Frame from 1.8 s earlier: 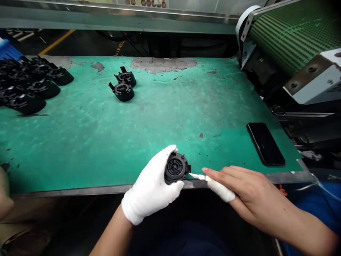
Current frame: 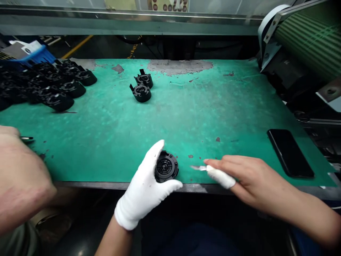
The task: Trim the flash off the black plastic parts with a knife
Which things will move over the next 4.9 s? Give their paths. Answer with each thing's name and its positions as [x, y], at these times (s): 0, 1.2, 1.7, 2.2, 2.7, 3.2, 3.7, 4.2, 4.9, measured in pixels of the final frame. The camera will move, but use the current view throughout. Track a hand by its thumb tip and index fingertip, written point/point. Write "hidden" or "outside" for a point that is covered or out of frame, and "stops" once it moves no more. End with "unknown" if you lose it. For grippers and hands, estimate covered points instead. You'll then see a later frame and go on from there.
round black plastic part: [166, 166] [184, 171] [184, 171] [185, 171] [185, 172] [184, 172] [186, 173] stops
left hand: [180, 182]/[162, 143] [199, 183]/[181, 151] [201, 184]/[181, 151] [201, 180]/[182, 153] [200, 181]/[182, 153] [201, 181]/[182, 153] [200, 206]/[194, 152] [201, 182]/[182, 152] [203, 184]/[184, 154]
right hand: [225, 174]/[205, 165] [221, 178]/[199, 167] [220, 182]/[201, 168] [219, 179]/[205, 162] [220, 178]/[200, 168] [222, 183]/[202, 166] [220, 180]/[206, 176] [215, 175]/[200, 167] [219, 176]/[205, 170]

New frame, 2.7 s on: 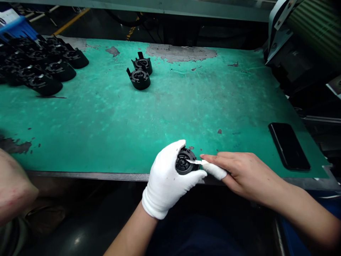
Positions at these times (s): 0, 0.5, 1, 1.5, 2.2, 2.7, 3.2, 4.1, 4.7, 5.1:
small trimming knife: [201, 162] [201, 162] [206, 164] [200, 159] [205, 159] [201, 171] [203, 164] [205, 166] [207, 168] [208, 174]
left hand: [202, 172]/[183, 143] [203, 172]/[184, 143] [202, 196]/[197, 142] [203, 172]/[184, 142] [205, 175]/[186, 144] [209, 175]/[188, 144] [208, 178]/[189, 145] stops
right hand: [222, 169]/[201, 159] [223, 174]/[203, 157] [223, 171]/[207, 166] [217, 166]/[201, 158] [222, 166]/[206, 161] [219, 180]/[210, 184] [224, 174]/[217, 178] unknown

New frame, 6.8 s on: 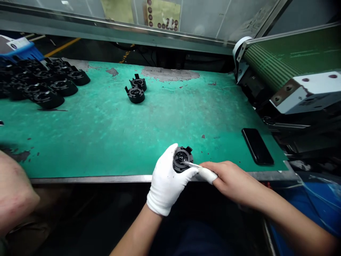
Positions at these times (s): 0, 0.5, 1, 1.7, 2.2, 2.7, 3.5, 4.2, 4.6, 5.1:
round black plastic part: [182, 159] [182, 162] [183, 162] [186, 167] [185, 166] [187, 164] [187, 165] [185, 160] stops
small trimming knife: [197, 166] [196, 149] [199, 172] [200, 169] [198, 167] [205, 173] [203, 171] [201, 168] [201, 164] [200, 163]
left hand: [195, 167]/[176, 145] [191, 192]/[168, 164] [194, 177]/[180, 148] [200, 178]/[179, 152] [197, 174]/[180, 152] [202, 173]/[183, 154] [203, 171]/[186, 156] [193, 177]/[189, 147] [198, 173]/[190, 148] [192, 170]/[190, 148]
right hand: [211, 176]/[199, 176] [205, 163]/[194, 153] [216, 183]/[199, 173] [212, 176]/[199, 167] [213, 173]/[201, 163] [218, 180]/[204, 170] [219, 180]/[208, 168] [221, 169]/[202, 164] [219, 168]/[202, 160] [216, 167]/[201, 159]

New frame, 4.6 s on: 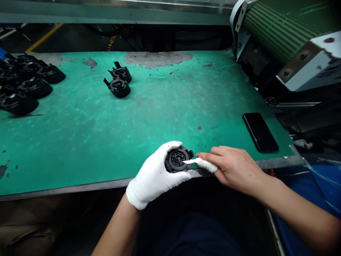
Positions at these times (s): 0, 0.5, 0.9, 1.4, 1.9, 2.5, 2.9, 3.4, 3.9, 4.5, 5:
round black plastic part: [178, 159] [179, 160] [179, 160] [178, 160] [179, 164] [177, 165] [177, 165] [177, 165] [177, 164] [178, 165] [162, 157]
small trimming knife: [197, 161] [195, 159] [195, 158] [195, 160] [204, 161] [200, 174] [194, 177] [193, 173] [193, 173] [192, 175] [217, 154]
left hand: [191, 173]/[181, 145] [186, 171]/[182, 146] [186, 170]/[182, 146] [185, 171]/[181, 147] [195, 175]/[176, 148] [191, 176]/[170, 150] [191, 176]/[171, 151] [191, 176]/[173, 151] [192, 177]/[173, 151] [191, 178]/[172, 150] [165, 160]/[152, 134]
right hand: [216, 163]/[198, 156] [213, 162]/[196, 155] [211, 163]/[196, 154] [213, 164]/[197, 157] [218, 171]/[203, 164] [214, 182]/[194, 172] [212, 186]/[190, 177] [208, 183]/[189, 173] [209, 182]/[189, 174] [211, 182]/[190, 175] [231, 164]/[211, 155]

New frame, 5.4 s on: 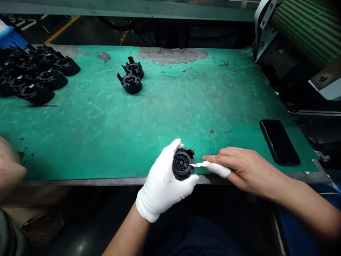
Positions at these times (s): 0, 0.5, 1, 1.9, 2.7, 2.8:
small trimming knife: [204, 164] [201, 160] [199, 157] [198, 159] [197, 156] [197, 156]
left hand: [192, 174]/[180, 141] [191, 173]/[181, 142] [192, 172]/[182, 142] [197, 169]/[182, 145] stops
right hand: [219, 166]/[202, 160] [216, 161]/[201, 157] [218, 161]/[200, 154] [216, 164]/[200, 155] [215, 161]/[199, 153] [215, 162]/[199, 153]

